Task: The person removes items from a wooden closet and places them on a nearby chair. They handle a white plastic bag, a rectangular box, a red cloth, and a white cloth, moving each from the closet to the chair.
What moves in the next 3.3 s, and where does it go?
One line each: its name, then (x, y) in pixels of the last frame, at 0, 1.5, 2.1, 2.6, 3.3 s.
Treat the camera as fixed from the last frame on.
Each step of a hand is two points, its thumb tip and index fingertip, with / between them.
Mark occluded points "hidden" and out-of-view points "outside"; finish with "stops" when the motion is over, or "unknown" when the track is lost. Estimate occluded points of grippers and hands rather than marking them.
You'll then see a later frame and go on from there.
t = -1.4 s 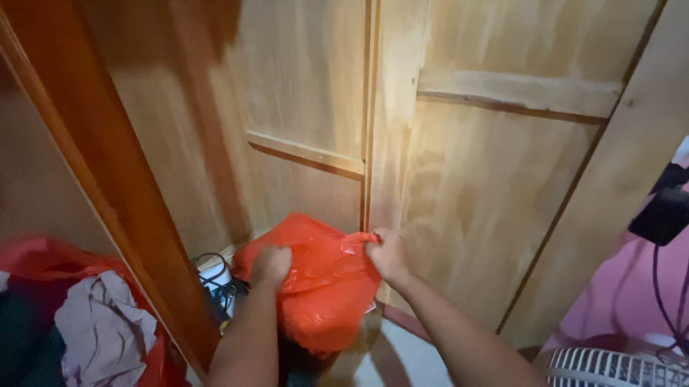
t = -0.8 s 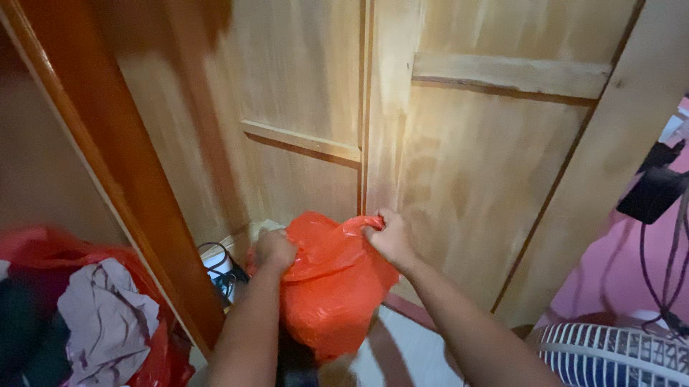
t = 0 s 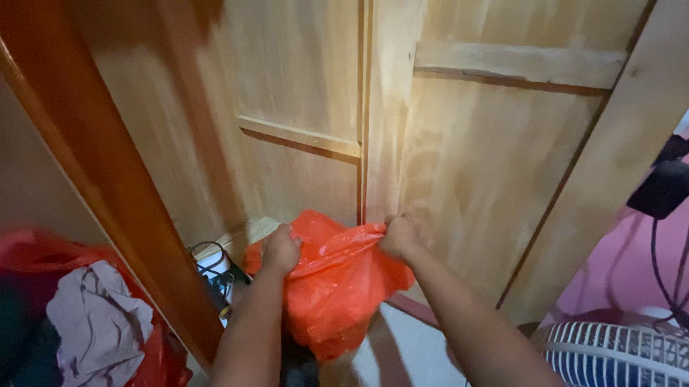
red plastic bag: (334, 284) (337, 285) (352, 300) (362, 310) (404, 335)
left hand: (297, 242)/(285, 232) (291, 234)/(288, 231) (317, 229)/(323, 233) (330, 234)/(331, 231) (365, 243)/(365, 240)
right hand: (387, 241)/(386, 226) (387, 239)/(382, 233) (425, 243)/(418, 233) (444, 254)/(434, 239) (502, 274)/(487, 256)

